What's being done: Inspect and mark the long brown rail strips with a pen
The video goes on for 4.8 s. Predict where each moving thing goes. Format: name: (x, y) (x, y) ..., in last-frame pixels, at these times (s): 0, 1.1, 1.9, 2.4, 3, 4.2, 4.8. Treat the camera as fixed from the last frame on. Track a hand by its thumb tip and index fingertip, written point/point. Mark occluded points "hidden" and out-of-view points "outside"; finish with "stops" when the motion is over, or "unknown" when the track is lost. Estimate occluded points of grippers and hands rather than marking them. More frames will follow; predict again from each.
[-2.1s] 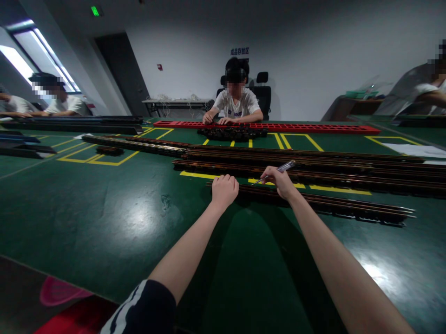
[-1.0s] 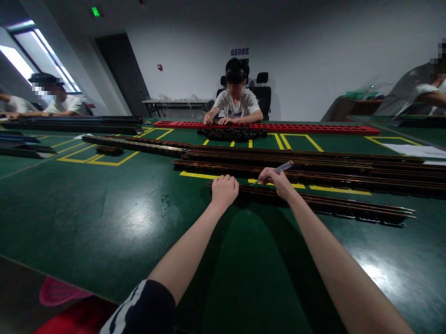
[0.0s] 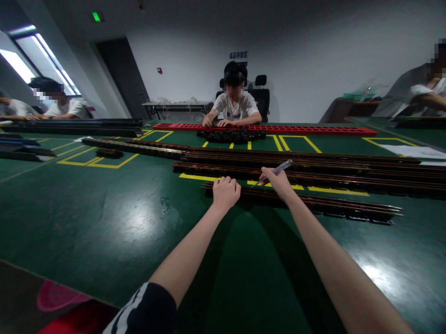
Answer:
bundle of long brown rail strips: (293, 200) (288, 200) (287, 200) (287, 200) (279, 199) (271, 198) (264, 197)
left hand: (236, 182)/(235, 187) (232, 181)/(232, 186) (234, 181)/(234, 184) (246, 186)/(243, 190) (240, 182)/(238, 187) (244, 185)/(242, 189) (239, 182)/(237, 188)

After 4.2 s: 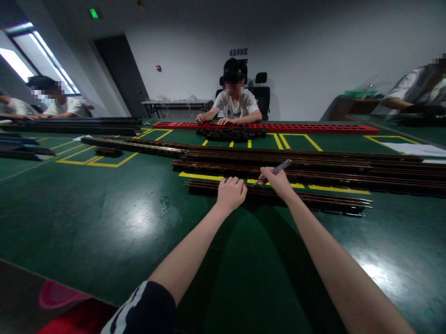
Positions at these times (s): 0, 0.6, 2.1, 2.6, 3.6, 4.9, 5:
bundle of long brown rail strips: (271, 197) (264, 196) (263, 196) (261, 195) (257, 195) (252, 193) (252, 193)
left hand: (244, 184)/(242, 188) (239, 181)/(237, 186) (237, 182)/(237, 186) (241, 183)/(239, 188) (238, 182)/(237, 186) (233, 181)/(233, 185) (233, 181)/(233, 185)

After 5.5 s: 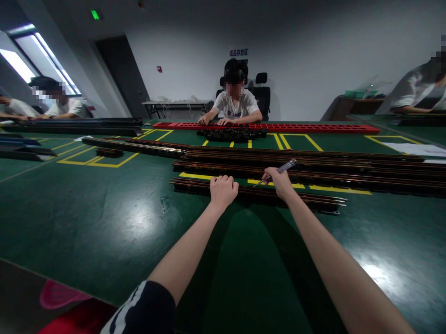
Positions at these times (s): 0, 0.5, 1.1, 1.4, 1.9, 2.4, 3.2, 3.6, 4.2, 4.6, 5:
bundle of long brown rail strips: (252, 194) (252, 194) (251, 194) (251, 194) (247, 194) (243, 192) (239, 192) (239, 191) (239, 192) (239, 192) (233, 191)
left hand: (234, 181)/(233, 186) (234, 181)/(233, 186) (240, 182)/(238, 186) (246, 184)/(244, 188) (241, 182)/(239, 188) (237, 181)/(235, 186) (235, 181)/(235, 185) (247, 186)/(245, 188) (247, 185)/(245, 189) (246, 184)/(244, 188) (239, 181)/(238, 187)

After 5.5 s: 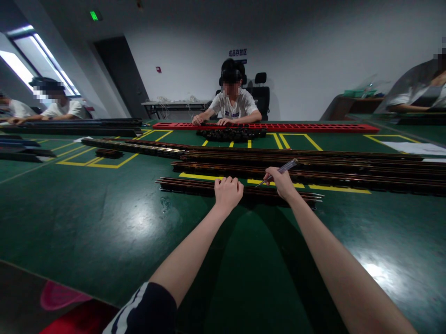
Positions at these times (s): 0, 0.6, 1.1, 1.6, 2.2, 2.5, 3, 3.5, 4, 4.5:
bundle of long brown rail strips: (233, 191) (231, 191) (228, 190) (226, 190) (224, 190) (223, 189) (221, 190) stops

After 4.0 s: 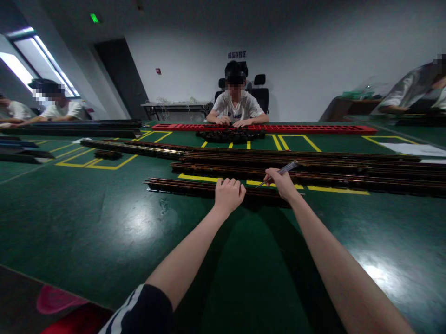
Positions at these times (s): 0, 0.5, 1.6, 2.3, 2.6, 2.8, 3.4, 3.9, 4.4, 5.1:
bundle of long brown rail strips: (219, 190) (219, 190) (213, 190) (209, 190) stops
grey marking pen: (278, 173) (278, 174) (271, 175) (268, 176) (271, 175) (274, 174) (279, 174) (281, 173) stops
right hand: (264, 170)/(265, 180) (265, 169)/(266, 179) (257, 169)/(258, 180) (253, 170)/(255, 181) (256, 169)/(258, 181) (260, 168)/(262, 180) (265, 169)/(266, 180) (266, 169)/(267, 179) stops

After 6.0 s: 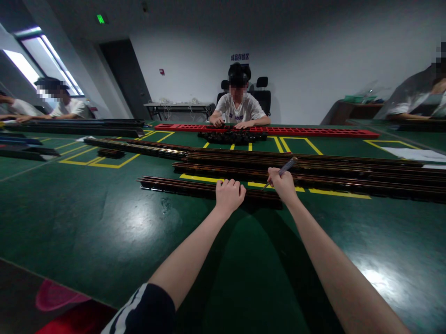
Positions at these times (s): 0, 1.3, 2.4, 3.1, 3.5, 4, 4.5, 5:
bundle of long brown rail strips: (210, 191) (201, 190) stops
grey marking pen: (282, 172) (274, 175) (282, 175) (291, 178) (294, 177) (293, 178) (300, 180) (308, 185)
left hand: (242, 184)/(240, 190) (245, 186)/(241, 191) (245, 186)/(241, 191) (244, 186)/(241, 191) (245, 186)/(242, 191) (246, 186)/(242, 191) (253, 194)/(243, 188) (254, 198)/(243, 188)
right hand: (269, 167)/(269, 182) (259, 170)/(261, 182) (268, 169)/(269, 181) (280, 167)/(281, 182) (281, 169)/(282, 182) (282, 170)/(284, 181) (289, 172)/(290, 183) (298, 170)/(299, 183)

